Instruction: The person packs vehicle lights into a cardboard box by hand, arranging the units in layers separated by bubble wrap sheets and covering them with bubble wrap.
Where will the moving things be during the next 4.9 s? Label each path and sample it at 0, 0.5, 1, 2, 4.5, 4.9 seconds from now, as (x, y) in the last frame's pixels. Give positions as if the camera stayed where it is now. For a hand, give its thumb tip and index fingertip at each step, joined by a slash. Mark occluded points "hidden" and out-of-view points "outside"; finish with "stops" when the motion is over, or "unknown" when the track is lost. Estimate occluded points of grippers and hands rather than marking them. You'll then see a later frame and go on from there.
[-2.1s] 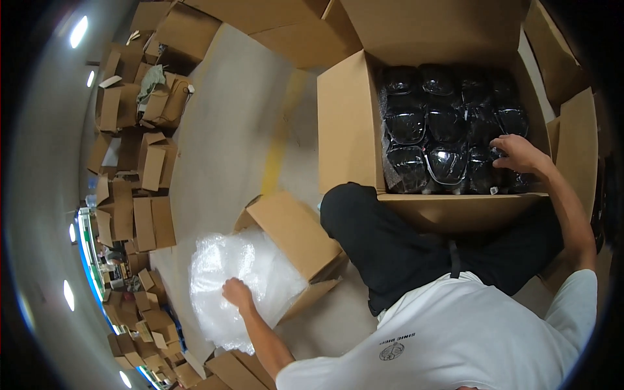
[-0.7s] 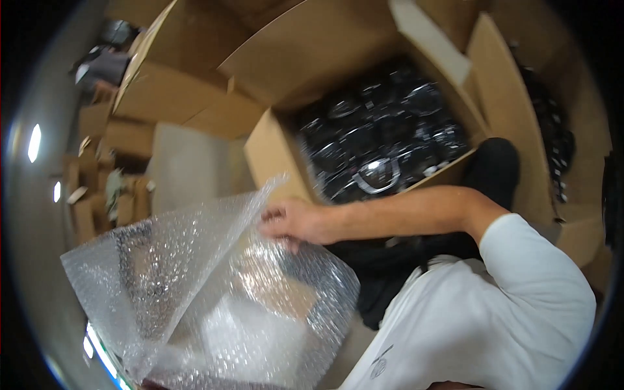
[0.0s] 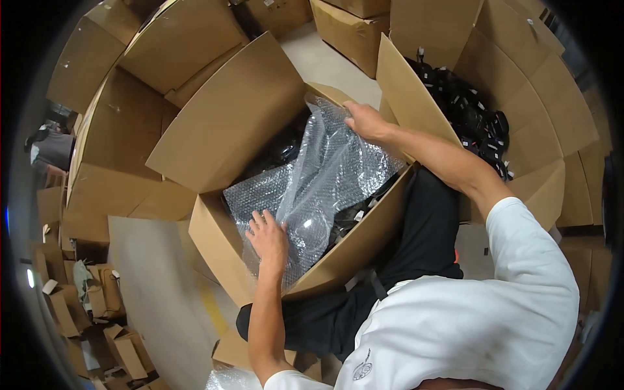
left hand: (279, 221)/(267, 215) (258, 205)/(251, 197) (231, 202)/(228, 203) (344, 249)/(338, 236) (360, 246)/(350, 231) (354, 245)/(345, 230)
right hand: (349, 119)/(350, 108) (352, 128)/(350, 124) (353, 131)/(352, 128) (471, 117)/(471, 111) (517, 164)/(520, 166) (496, 111)/(499, 119)

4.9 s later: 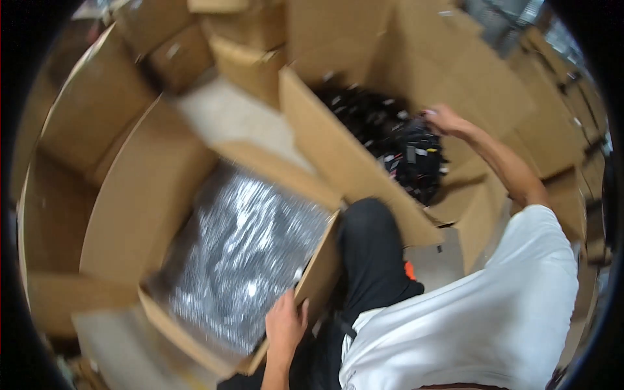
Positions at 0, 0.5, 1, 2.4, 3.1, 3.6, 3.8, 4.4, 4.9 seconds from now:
black vehicle light with wire: (419, 156) (279, 289) (240, 356) (150, 287) (180, 287) (189, 294) (182, 290) (174, 280) (164, 295)
black vehicle light with wire: (419, 161) (153, 255) (254, 357) (241, 342) (149, 345) (160, 352) (161, 349) (164, 348) (170, 324)
black vehicle light with wire: hidden hidden hidden hidden (172, 376) (175, 380) (175, 378) (177, 376) (179, 365)
left hand: (308, 302)/(295, 290) (256, 249)/(160, 228) (220, 302)/(222, 310) (159, 314)/(173, 300) outside/(131, 383) outside/(130, 383) outside/(129, 381) outside/(132, 376) (134, 377)/(131, 362)
right hand: (428, 116)/(432, 123) (235, 198)/(223, 192) (184, 337)/(171, 326) (152, 226)/(143, 238) (174, 254)/(177, 257) (183, 275)/(182, 265) (178, 271)/(176, 261) (180, 272)/(177, 253) (196, 299)/(187, 288)

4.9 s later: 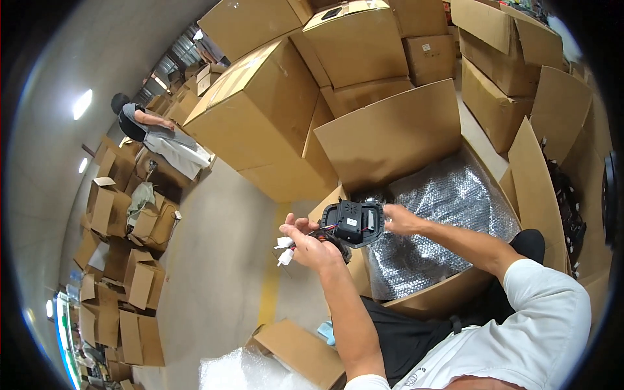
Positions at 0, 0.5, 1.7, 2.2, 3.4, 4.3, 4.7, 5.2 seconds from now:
black vehicle light with wire: (352, 223) (375, 213) (369, 190) (382, 172) (408, 186) stops
black vehicle light with wire: (340, 252) (358, 247) (382, 266) (360, 260) (366, 246) (387, 263) (378, 257) (379, 257)
left hand: (280, 227)/(291, 217) (301, 217)/(318, 204) (392, 206)/(385, 202) (315, 206)/(334, 205) (313, 214)/(340, 199) (389, 209)/(401, 206) (406, 213)/(413, 208) (416, 215)/(423, 210)
right hand: (377, 227)/(375, 216) (389, 234)/(375, 216) (397, 222)/(398, 183) (409, 172)/(405, 174) (385, 217)/(383, 234) (392, 241)/(382, 260) (397, 242)/(383, 257) (394, 248)/(385, 256)

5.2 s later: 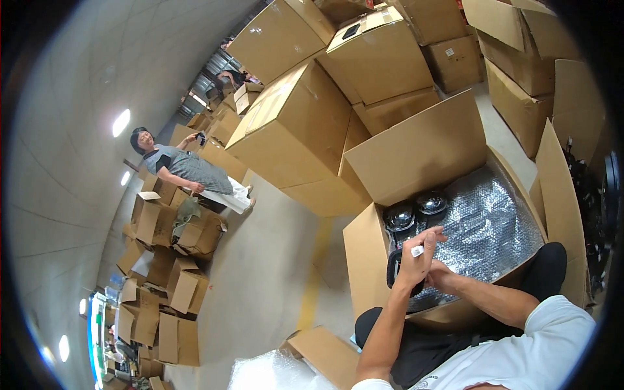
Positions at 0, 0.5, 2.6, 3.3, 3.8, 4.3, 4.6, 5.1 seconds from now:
left hand: (431, 233)/(441, 227) (437, 236)/(444, 230) (450, 243)/(452, 236) (451, 243)/(452, 236) (451, 243)/(451, 236) (450, 243)/(451, 236) (445, 239)/(447, 232) (438, 237)/(442, 228)

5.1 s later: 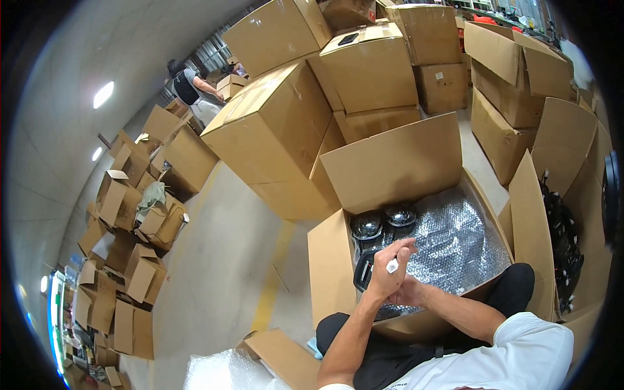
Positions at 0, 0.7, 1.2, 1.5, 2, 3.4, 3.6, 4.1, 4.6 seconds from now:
black vehicle light with wire: (370, 272) (383, 252) (396, 247) (382, 244) (387, 238) (430, 206) stops
left hand: (409, 249)/(413, 241) (420, 259)/(417, 246) (403, 247)/(405, 243) (388, 236)/(382, 233) (385, 237)/(381, 226) (382, 241)/(381, 237) (404, 263)/(402, 254) (437, 315)/(437, 302) (453, 309)/(445, 299)
right hand: (387, 269)/(370, 280) (414, 251)/(395, 252) (412, 242)/(393, 245) (396, 247)/(392, 238) (407, 234)/(396, 235) (471, 186)/(473, 177) (550, 173)/(549, 172) (572, 258)/(576, 250) (583, 262)/(587, 255)

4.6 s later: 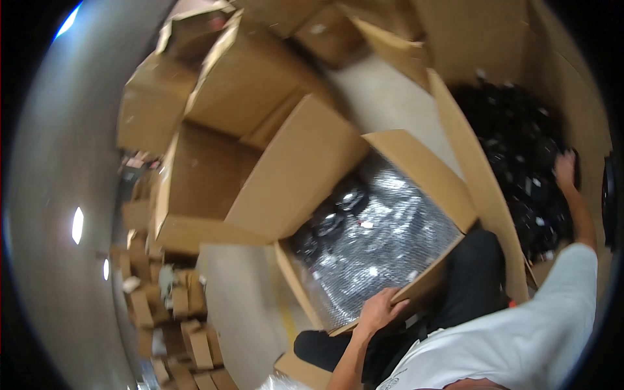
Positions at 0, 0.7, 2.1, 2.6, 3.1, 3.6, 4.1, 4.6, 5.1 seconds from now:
black vehicle light with wire: hidden hidden (269, 284) (260, 320) (255, 292) (301, 263) (374, 173) (359, 191) (359, 191)
black vehicle light with wire: hidden hidden (334, 272) (306, 296) (295, 304) (309, 294) (298, 283) (298, 282) (313, 300)
black vehicle light with wire: hidden hidden (355, 306) (346, 310) (326, 306) (312, 314) (322, 301) (306, 302) (284, 307)
left hand: (404, 297)/(395, 287) (401, 299)/(391, 292) (314, 267)/(323, 260) (309, 277)/(318, 261) (284, 282)/(288, 263) (287, 279)/(287, 265) (281, 277)/(285, 263) (269, 283)/(275, 273) (301, 281)/(307, 279)
right hand: (558, 159)/(560, 150) (533, 166)/(535, 164) (245, 262)/(250, 258) (239, 278)/(247, 291) (285, 215)/(262, 263) (302, 275)/(307, 263) (376, 170)/(391, 167) (311, 281)/(312, 279) (323, 302)/(291, 307)

